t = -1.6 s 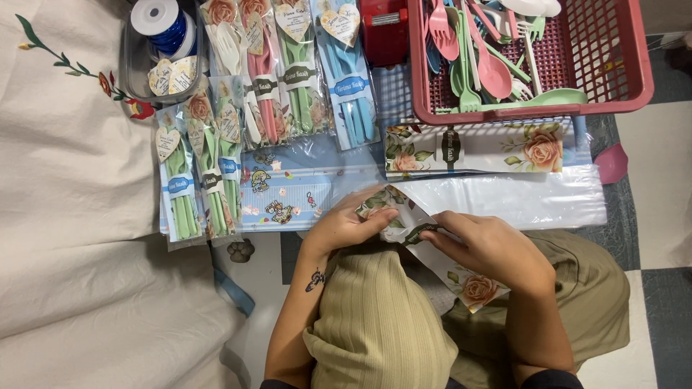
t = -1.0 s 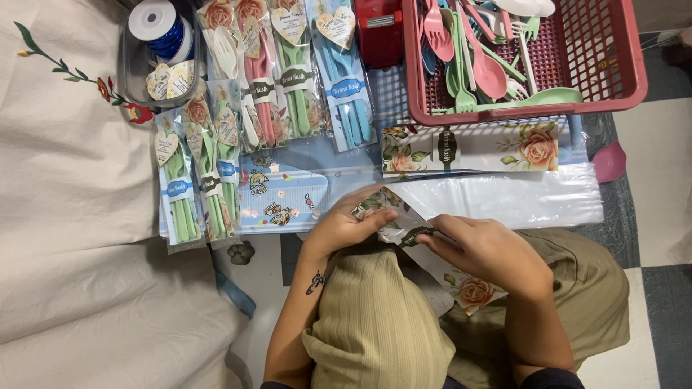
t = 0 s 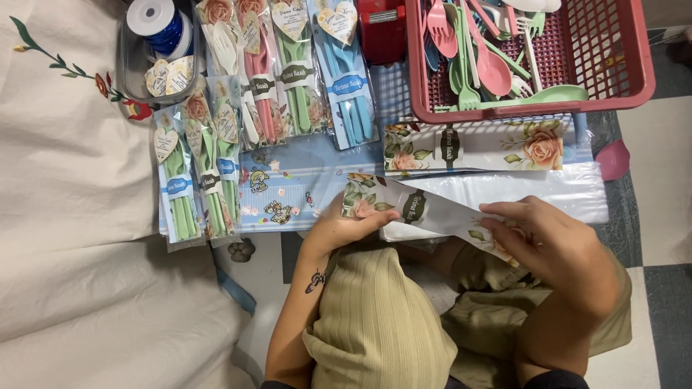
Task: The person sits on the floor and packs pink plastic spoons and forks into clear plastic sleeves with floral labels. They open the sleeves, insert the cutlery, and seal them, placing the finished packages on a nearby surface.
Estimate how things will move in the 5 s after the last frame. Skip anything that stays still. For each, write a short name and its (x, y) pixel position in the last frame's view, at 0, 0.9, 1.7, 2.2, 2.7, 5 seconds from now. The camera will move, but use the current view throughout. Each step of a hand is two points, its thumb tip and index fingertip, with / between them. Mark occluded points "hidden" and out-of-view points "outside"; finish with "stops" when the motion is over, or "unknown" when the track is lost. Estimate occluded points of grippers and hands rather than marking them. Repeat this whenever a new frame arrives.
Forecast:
clear sleeve with floral card: (435, 214) (390, 218) (391, 219) (406, 217) (411, 211) (429, 180)
left hand: (351, 193)/(391, 216) (395, 216)/(392, 207) (388, 207)/(385, 203) (387, 212)/(383, 198) (387, 202)/(366, 211) outside
right hand: (490, 232)/(487, 208) (449, 277)/(440, 254) (444, 301)/(431, 274) (463, 248)/(457, 230) (472, 231)/(467, 212) (489, 208)/(492, 178)

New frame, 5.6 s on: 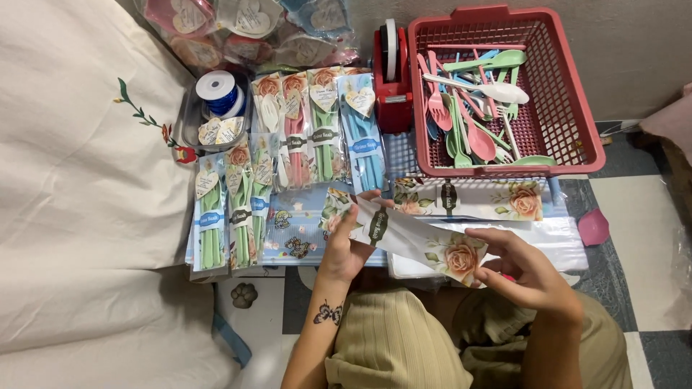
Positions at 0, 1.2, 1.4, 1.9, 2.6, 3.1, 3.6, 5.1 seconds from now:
clear sleeve with floral card: (407, 236) (385, 228) (380, 229) (360, 223) (360, 221) (379, 236) (386, 240) (349, 215)
pink plastic spoon: (471, 125) (471, 125) (471, 125) (471, 125) (471, 125) (471, 125) (471, 125) (548, 111)
left hand: (355, 207)/(381, 192) (367, 210)/(386, 201) (370, 211)/(389, 204) (375, 214)/(395, 212) (388, 225)/(397, 221) (327, 206)/(339, 191) (348, 217)/(365, 208) (300, 215)/(306, 222)
right hand: (484, 274)/(473, 233) (457, 268)/(451, 225) (450, 266)/(445, 225) (432, 267)/(428, 228) (430, 271)/(422, 249) (455, 262)/(453, 248) (465, 273)/(462, 265) (582, 144)/(594, 118)

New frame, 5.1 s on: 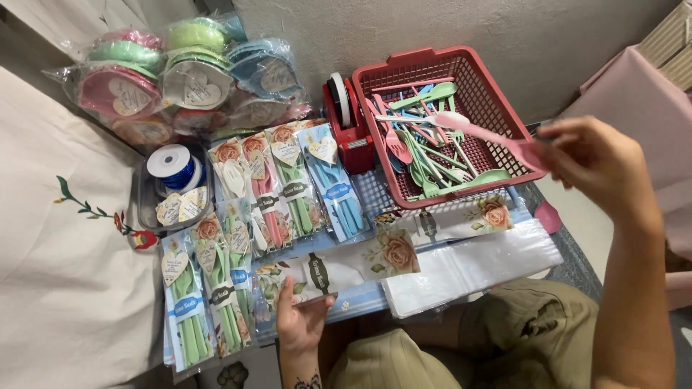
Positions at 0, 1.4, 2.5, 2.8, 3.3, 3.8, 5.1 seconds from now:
clear sleeve with floral card: (339, 267) (359, 274) (372, 275) (360, 283) (355, 282) (350, 283) (350, 289)
pink plastic spoon: (495, 138) (425, 266) (400, 271) (382, 280) (351, 290) (340, 292) (339, 297)
left hand: (289, 280)/(298, 286) (313, 280)/(337, 283) (329, 289)/(346, 305) (327, 284)/(357, 305) (319, 284)/(353, 307) (313, 283)/(352, 295) (316, 287)/(348, 316)
right hand: (533, 163)/(535, 140) (470, 263)/(473, 253) (455, 265)/(455, 239) (445, 273)/(455, 237) (449, 303)/(442, 245) (433, 312)/(429, 252) (420, 326)/(393, 289)

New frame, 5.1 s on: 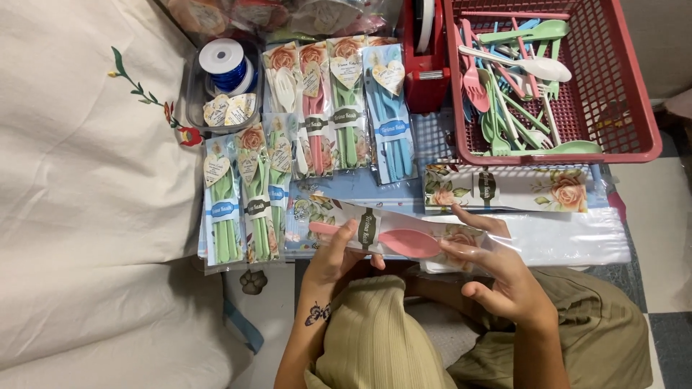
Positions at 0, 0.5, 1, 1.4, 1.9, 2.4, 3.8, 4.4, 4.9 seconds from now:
clear sleeve with floral card: (394, 233) (394, 237) (385, 233) (385, 232) (381, 219) (381, 207) (386, 212) stops
pink plastic spoon: (378, 238) (378, 240) (369, 237) (369, 236) (366, 226) (368, 216) (376, 221) stops
pink plastic fork: (470, 69) (470, 69) (470, 69) (475, 70) (532, 103) (587, 203) (572, 214) (603, 201) (528, 213)
left hand: (356, 222)/(382, 258) (356, 222)/(390, 232) (343, 220)/(373, 233) (339, 220)/(365, 230) (344, 216)/(370, 210) (340, 215)/(371, 223) (344, 217)/(377, 229) stops
right hand: (465, 289)/(442, 244) (466, 282)/(445, 254) (558, 212)/(554, 205) (489, 99)/(481, 83) (574, 127)/(577, 121) (623, 225)/(653, 224) (624, 224)/(644, 228) (650, 218)/(672, 230) (588, 220)/(604, 222)

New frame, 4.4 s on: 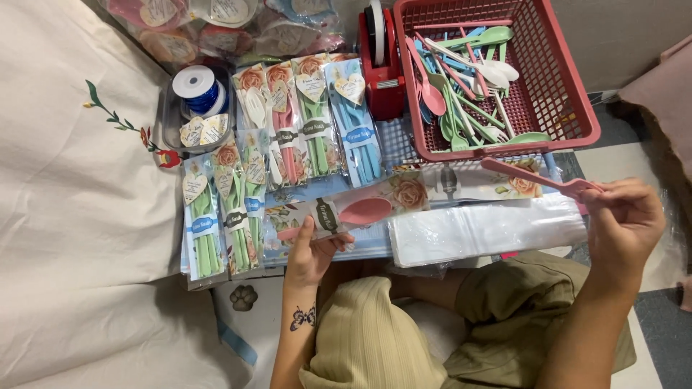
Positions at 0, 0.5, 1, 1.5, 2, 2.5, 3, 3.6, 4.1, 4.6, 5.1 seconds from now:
clear sleeve with floral card: (348, 211) (350, 211) (367, 216) (369, 220) (374, 220) (366, 218) (359, 218) (362, 223) (349, 228) stops
pink plastic spoon: (337, 219) (340, 220) (357, 223) (357, 227) (360, 227) (354, 223) (344, 223) (346, 227) (331, 233) (329, 229) (335, 230)
pink plastic fork: (545, 180) (480, 198) (432, 208) (412, 217) (400, 220) (386, 219) (361, 222) (353, 226) (334, 233) stops
left hand: (311, 220)/(342, 224) (311, 218)/(343, 226) (334, 223)/(367, 230) (334, 223)/(366, 228) (338, 225)/(369, 232) (328, 224)/(356, 224) (322, 221)/(348, 223) (323, 220)/(358, 233) (332, 226)/(365, 237) (320, 226)/(370, 241) (328, 221)/(344, 215)
right hand: (587, 192)/(607, 200) (533, 199)/(546, 199) (479, 206)/(489, 204) (467, 209)/(471, 202) (466, 213)/(478, 189) (486, 238)/(484, 196) (454, 250)/(457, 209) (444, 257)/(446, 203) (413, 269)/(410, 215) (447, 271)/(415, 232) (411, 267)/(390, 236)

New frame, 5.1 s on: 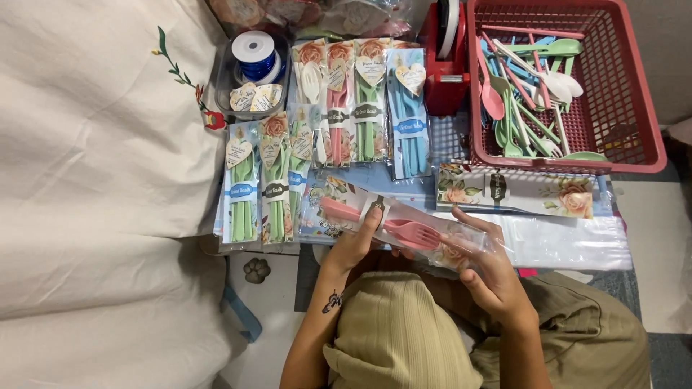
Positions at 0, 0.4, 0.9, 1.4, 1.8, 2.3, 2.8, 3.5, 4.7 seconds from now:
clear sleeve with floral card: (398, 224) (394, 220) (393, 229) (398, 232) (379, 222) (382, 224) (386, 220) (388, 228) (392, 231)
pink plastic spoon: (381, 223) (378, 219) (377, 226) (381, 226) (363, 218) (366, 218) (369, 215) (371, 223) (375, 225)
pink plastic fork: (385, 225) (383, 222) (381, 230) (385, 229) (367, 220) (370, 220) (373, 218) (375, 226) (380, 228)
pink plastic chopstick: (540, 70) (540, 70) (540, 70) (540, 70) (540, 70) (540, 70) (546, 68) (589, 93) (612, 101)
left hand: (374, 212)/(384, 209) (379, 216)/(392, 212) (357, 195)/(380, 197) (357, 201)/(395, 205) (336, 196)/(363, 190) (337, 198)/(363, 190) (340, 196)/(368, 188) (346, 198)/(379, 199) (349, 201)/(382, 201)
right hand: (466, 273)/(442, 237) (451, 269)/(439, 243) (451, 279)/(432, 260) (468, 283)/(454, 271) outside/(652, 351) (597, 314)/(495, 269) (530, 109)/(534, 96) (622, 100)/(631, 95) (660, 86)/(666, 69)

